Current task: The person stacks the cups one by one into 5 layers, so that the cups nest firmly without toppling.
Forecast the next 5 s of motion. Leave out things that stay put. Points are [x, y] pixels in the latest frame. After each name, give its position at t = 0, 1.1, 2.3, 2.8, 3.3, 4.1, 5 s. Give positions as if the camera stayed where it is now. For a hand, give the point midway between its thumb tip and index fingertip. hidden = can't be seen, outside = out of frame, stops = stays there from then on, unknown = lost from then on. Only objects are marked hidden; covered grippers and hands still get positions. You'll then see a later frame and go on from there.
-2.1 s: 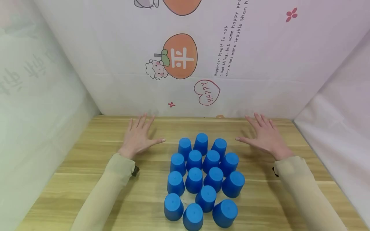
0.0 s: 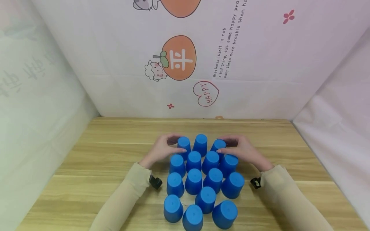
blue plastic cup: [184, 147] [175, 125] stops
blue plastic cup: [218, 149] [217, 149] [212, 126] [194, 122] [187, 124] stops
left hand: [189, 142] [180, 119] [178, 120] [178, 120] [178, 120] [178, 120] [174, 120]
right hand: [222, 145] [222, 146] [217, 121] [198, 116] [190, 118] [207, 111] [222, 135]

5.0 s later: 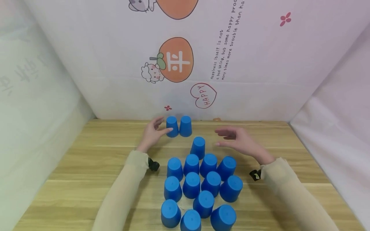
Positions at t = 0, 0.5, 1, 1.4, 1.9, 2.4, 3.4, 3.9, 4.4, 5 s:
blue plastic cup: [198, 148] [198, 148] [198, 148] [198, 148] [208, 144] [215, 144] [218, 144] stops
blue plastic cup: [175, 169] [175, 169] [175, 169] [175, 169] [175, 169] [177, 151] [200, 118] [200, 126] stops
left hand: [171, 122] [178, 140] [182, 164] [181, 164] [181, 164] [183, 146] [203, 112] [205, 120] [205, 121] [200, 112]
right hand: [220, 137] [212, 141] [203, 142] [202, 142] [213, 138] [220, 137] [223, 137] stops

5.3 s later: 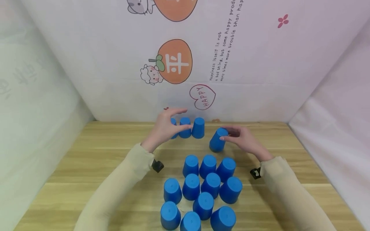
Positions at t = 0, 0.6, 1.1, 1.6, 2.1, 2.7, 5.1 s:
blue plastic cup: [219, 140] [217, 129] [213, 128] stops
blue plastic cup: [226, 169] [226, 169] [226, 169] [226, 169] [226, 169] [226, 169] [231, 150]
left hand: [194, 118] [194, 153] [194, 160] stops
right hand: [224, 133] [221, 122] [217, 121] [216, 121] [221, 117] [233, 131] [238, 145]

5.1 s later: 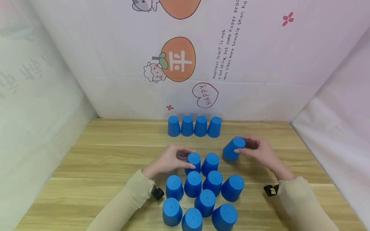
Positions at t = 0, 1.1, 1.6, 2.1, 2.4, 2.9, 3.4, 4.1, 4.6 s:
blue plastic cup: [234, 149] [230, 133] [229, 129] stops
right hand: [241, 143] [235, 128] [234, 124] [234, 123] [236, 121] [239, 125] [234, 134] [224, 150] [218, 159]

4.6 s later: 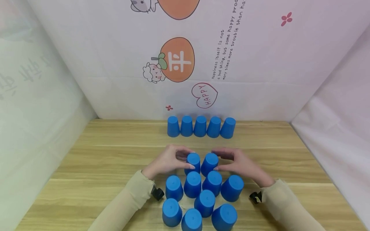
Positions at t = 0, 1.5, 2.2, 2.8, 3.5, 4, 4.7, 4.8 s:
blue plastic cup: [210, 164] [213, 159] [223, 138] [227, 118] [226, 112] stops
right hand: [218, 159] [219, 157] [229, 136] [232, 116] [231, 109] stops

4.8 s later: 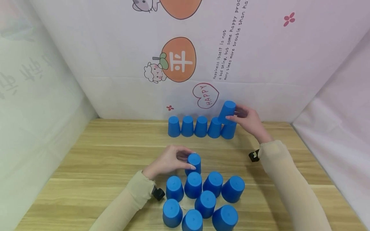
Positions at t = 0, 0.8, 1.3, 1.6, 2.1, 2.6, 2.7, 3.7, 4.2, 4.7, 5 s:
blue plastic cup: [194, 164] [194, 164] [194, 164] [193, 163] [186, 139] [180, 116] [180, 114] stops
blue plastic cup: [213, 184] [213, 184] [213, 184] [213, 184] [213, 184] [213, 184] [213, 184] [212, 184] [212, 183] [214, 179] [214, 171]
right hand: [234, 110] [237, 128] [229, 146] [224, 156] [220, 168] [219, 174] [219, 175] [218, 179] [218, 179] [220, 173] [222, 165]

